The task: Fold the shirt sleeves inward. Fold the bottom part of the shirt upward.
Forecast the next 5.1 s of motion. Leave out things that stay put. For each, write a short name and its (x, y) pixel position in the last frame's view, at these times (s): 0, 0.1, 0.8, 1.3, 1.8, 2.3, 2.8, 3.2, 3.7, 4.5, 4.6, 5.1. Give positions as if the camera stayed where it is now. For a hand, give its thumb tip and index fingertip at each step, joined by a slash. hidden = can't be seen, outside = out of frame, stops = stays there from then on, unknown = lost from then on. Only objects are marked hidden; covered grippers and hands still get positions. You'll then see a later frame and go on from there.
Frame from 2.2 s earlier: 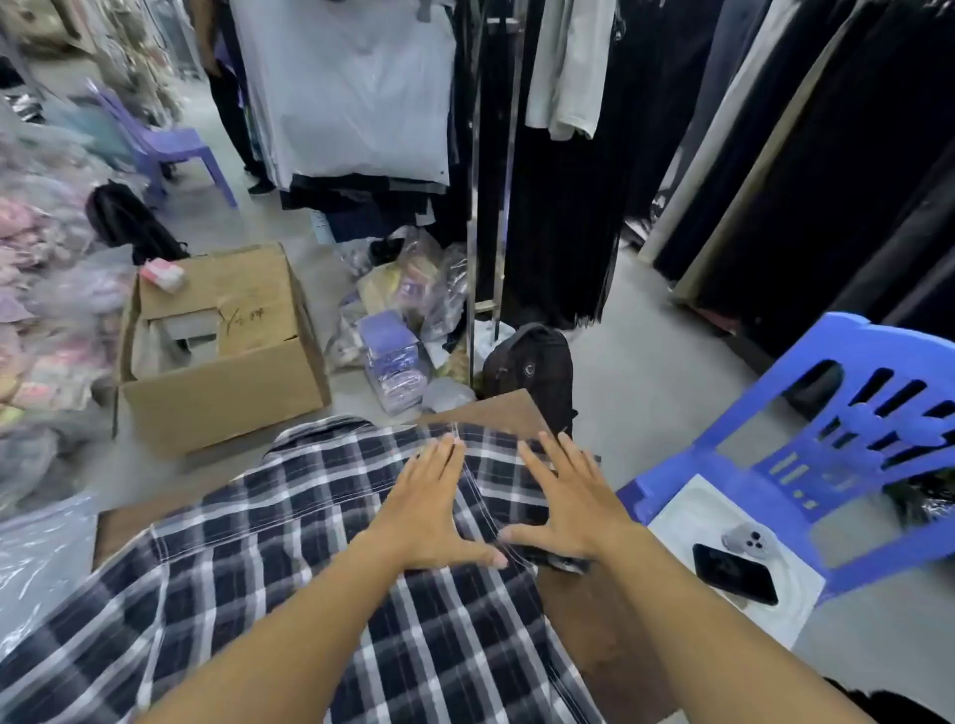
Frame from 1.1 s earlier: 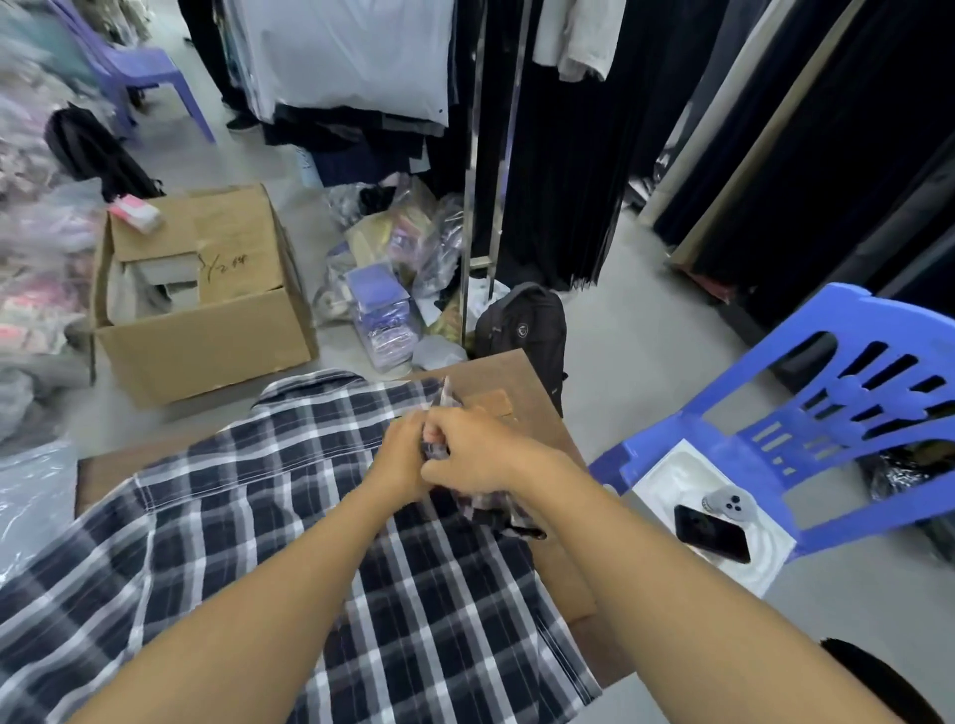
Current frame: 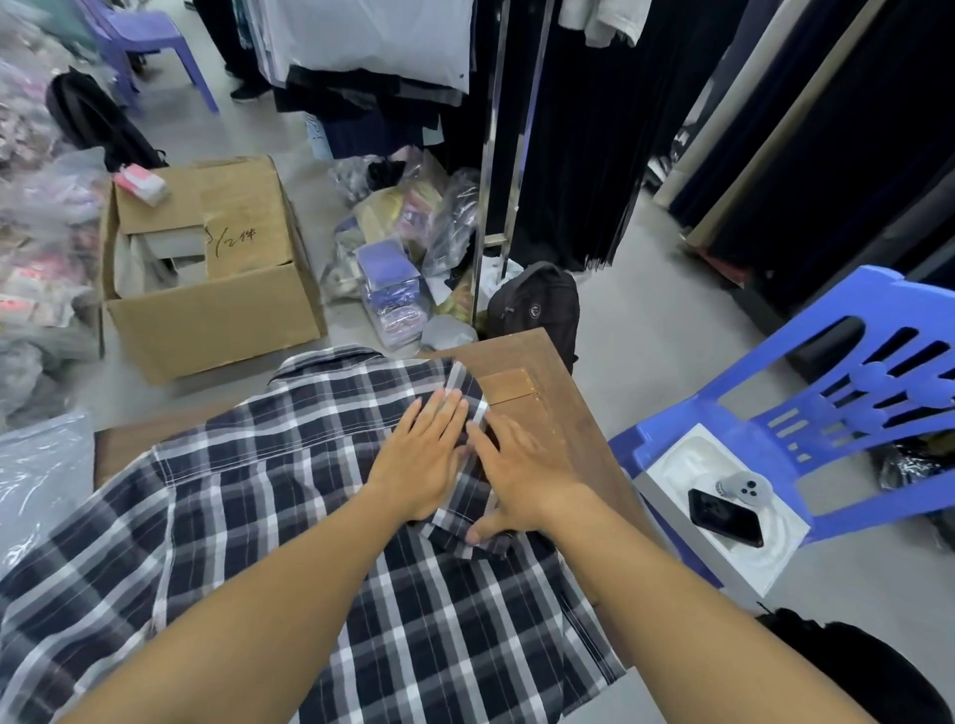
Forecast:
dark plaid shirt: (321, 552) (321, 550) (312, 608) (297, 593) (267, 623) (320, 603) (327, 599) (327, 599) (367, 561) (294, 430) (292, 434) (319, 624)
left hand: (463, 444)/(459, 401) (463, 446)/(459, 402) (100, 513)/(91, 491) (6, 607)/outside (62, 537)/(46, 553) (216, 538)/(200, 522) (238, 667)/(189, 528) (235, 546)/(196, 489) (215, 457)/(179, 443) (114, 245)/(96, 237) (112, 261)/(91, 251) (126, 620)/(126, 567)
right hand: (467, 536)/(474, 426) (467, 539)/(476, 422) (172, 495)/(190, 456) (170, 481)/(120, 473) (174, 449)/(148, 448) (216, 461)/(230, 444) (196, 446)/(207, 443) (226, 419)/(241, 419) (479, 393)/(491, 371) (423, 217)/(419, 216) (424, 223)/(422, 222) (504, 498)/(492, 477)

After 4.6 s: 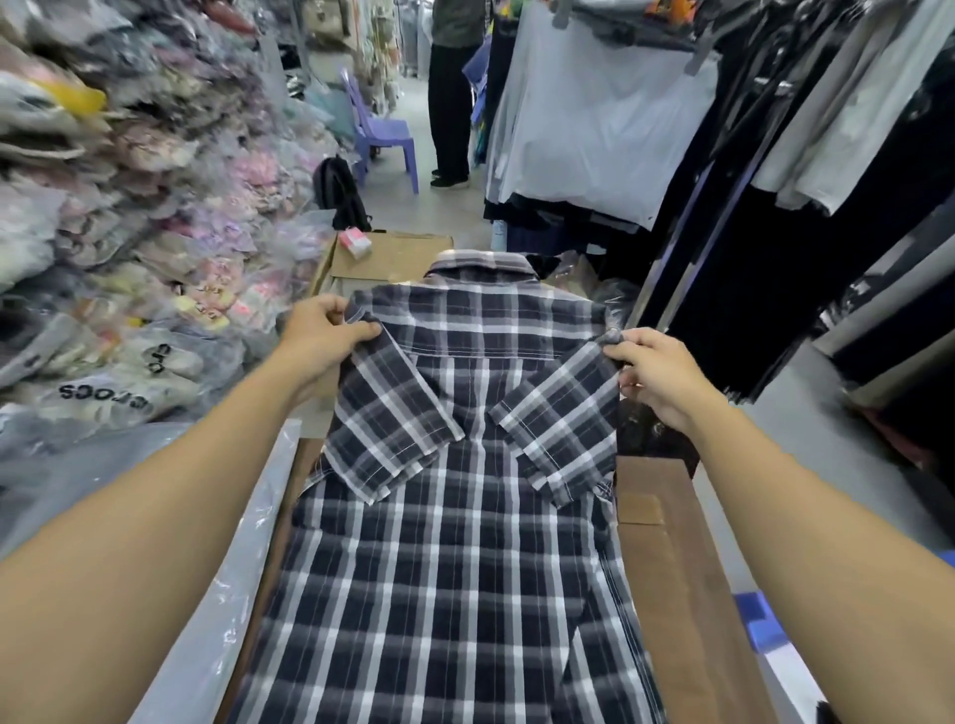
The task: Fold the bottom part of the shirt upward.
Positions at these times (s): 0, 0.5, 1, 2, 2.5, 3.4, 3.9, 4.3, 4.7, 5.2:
dark plaid shirt: (463, 500) (449, 652) (453, 655) (478, 570) (480, 578) (478, 585) (475, 578) (475, 601) stops
left hand: (378, 329)/(368, 320) (317, 611)/(321, 565) (336, 504)/(314, 520) (378, 483)/(367, 471) (366, 560)/(353, 543) (359, 447)/(359, 444) (361, 419)/(343, 407) (440, 508)/(404, 443) (469, 526)/(436, 458) (501, 628)/(482, 501)
right hand: (607, 349)/(605, 348) (630, 631)/(621, 604) (597, 536)/(616, 563) (597, 527)/(601, 518) (606, 588)/(597, 570) (615, 478)/(604, 446) (609, 452)/(634, 439) (544, 518)/(578, 464) (524, 527)/(548, 465) (594, 528)/(635, 519)

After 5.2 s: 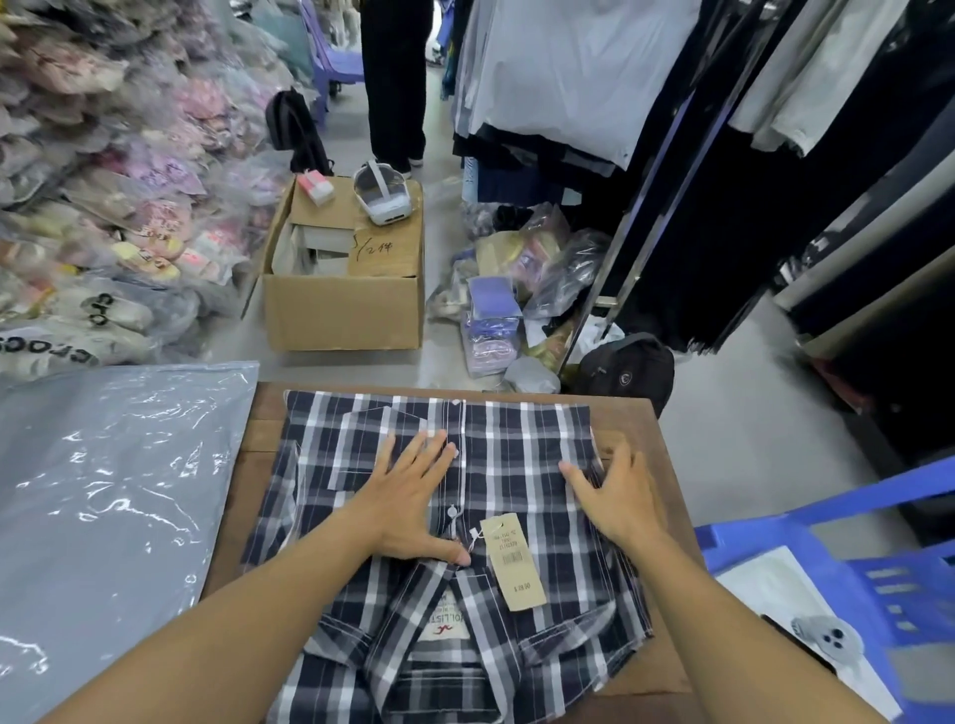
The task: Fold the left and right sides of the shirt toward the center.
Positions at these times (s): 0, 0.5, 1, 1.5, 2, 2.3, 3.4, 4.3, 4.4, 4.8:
dark plaid shirt: (448, 545) (461, 552) (377, 552) (346, 560) (359, 548) (494, 509) stops
translucent grey plastic bag: (104, 515) (104, 515) (104, 515) (104, 515) (104, 515) (104, 515) (104, 515) (38, 573) (38, 578) (86, 552)
left hand: (472, 557)/(453, 440) (483, 568)/(464, 437) (329, 464)/(319, 438) (288, 431)/(293, 487) (313, 441)/(317, 409) (375, 475)/(350, 412) (377, 475)/(350, 415) (260, 430)/(232, 401) (255, 428)/(221, 400) (283, 443)/(273, 425)
right hand: (564, 462)/(603, 455) (542, 484)/(567, 439) (325, 485)/(357, 433) (257, 493)/(309, 447) (387, 435)/(413, 387) (386, 447)/(409, 400) (357, 504)/(399, 454) (394, 536)/(424, 500) (433, 534)/(458, 497) (454, 484)/(489, 471)

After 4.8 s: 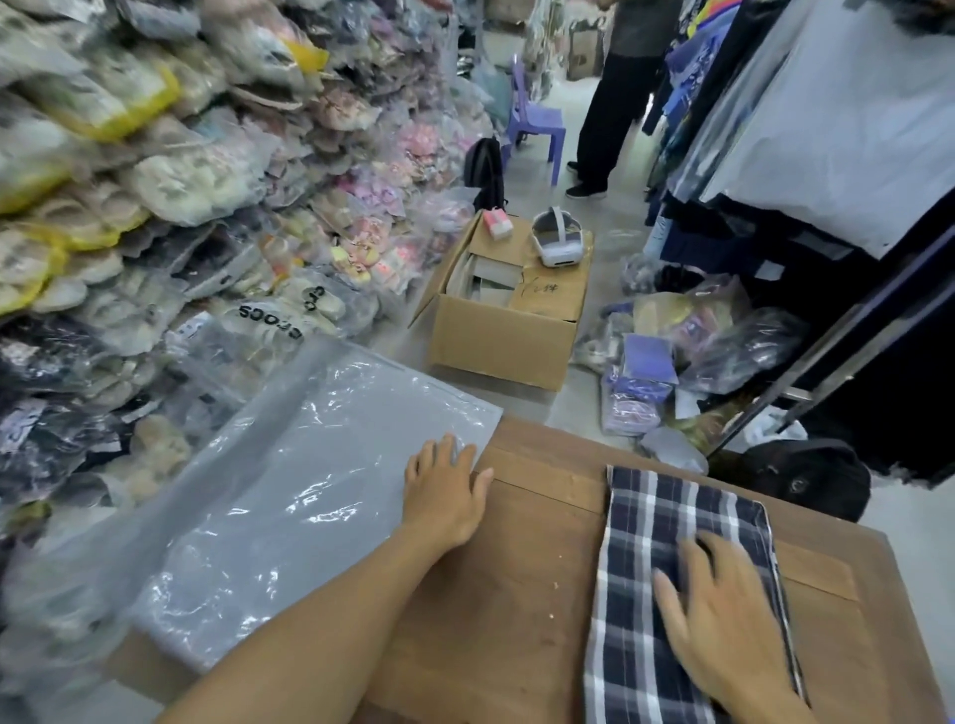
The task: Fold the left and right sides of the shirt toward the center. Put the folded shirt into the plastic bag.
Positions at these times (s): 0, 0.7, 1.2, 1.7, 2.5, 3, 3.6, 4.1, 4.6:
dark plaid shirt: (683, 594) (683, 594) (683, 594) (683, 594) (683, 594) (683, 594) (682, 625) (634, 625) (638, 598)
translucent grey plastic bag: (298, 508) (285, 529) (328, 523) (337, 516) (416, 458) (358, 488) (340, 494) (338, 485) (336, 494)
left hand: (485, 467)/(472, 445) (503, 484)/(479, 477) (510, 497)/(510, 495) (518, 464)/(510, 457) (453, 375)/(449, 375) (497, 474)/(493, 463) (482, 504)/(481, 494) (470, 472)/(473, 474) (483, 487)/(483, 483)
right hand: (657, 564)/(683, 560) (546, 479)/(555, 480) (517, 459)/(514, 461) (522, 443)/(527, 467) (575, 526)/(572, 540) (688, 504)/(684, 476) (680, 502)/(668, 487) (554, 473)/(532, 477) (499, 523)/(492, 512)

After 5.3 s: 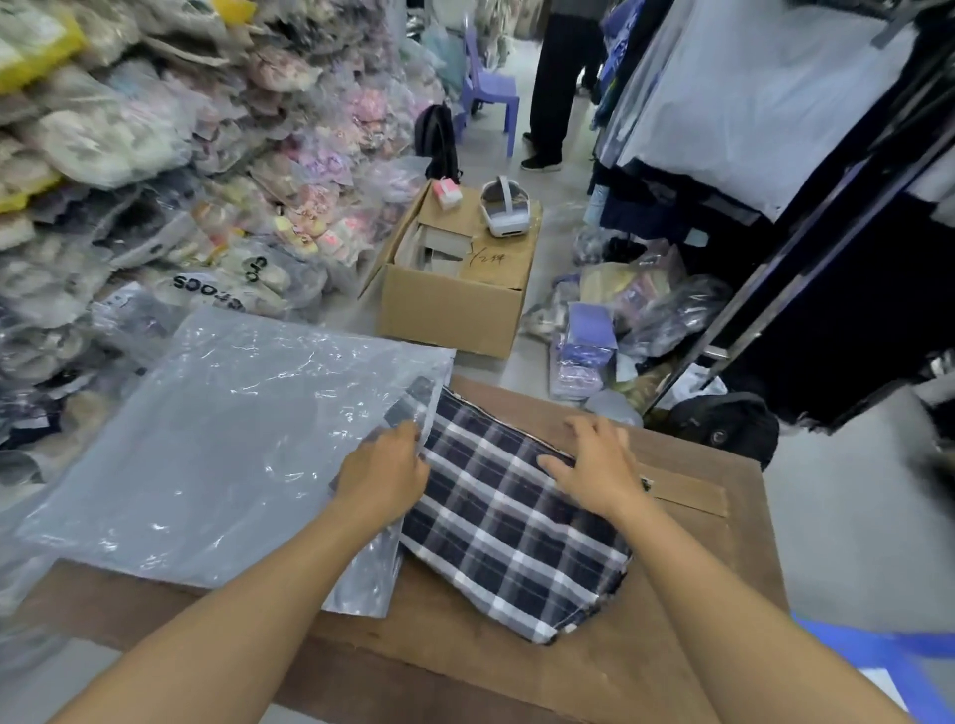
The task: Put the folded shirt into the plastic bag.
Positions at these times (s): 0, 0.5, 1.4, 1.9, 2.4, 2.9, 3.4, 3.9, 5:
dark plaid shirt: (500, 511) (451, 492) (264, 449) (284, 467) (305, 457) (319, 456) (328, 457) (347, 465) (497, 477)
translucent grey plastic bag: (246, 455) (259, 447) (274, 465) (293, 483) (308, 470) (325, 476) (342, 467) (355, 467) (508, 486)
left hand: (418, 451)/(413, 442) (422, 451)/(425, 452) (433, 470)/(445, 446) (460, 488)/(469, 477) (499, 367)/(507, 358) (528, 370)/(519, 383) (531, 335)/(528, 347) (541, 347)/(541, 359) (495, 504)/(487, 399)
right hand: (541, 455)/(567, 421) (527, 463)/(551, 439) (419, 446)/(427, 443) (512, 390)/(503, 405) (525, 381)/(520, 398) (523, 409)/(526, 425) (497, 591)/(496, 599) (500, 559)/(505, 567) (544, 466)/(570, 419)

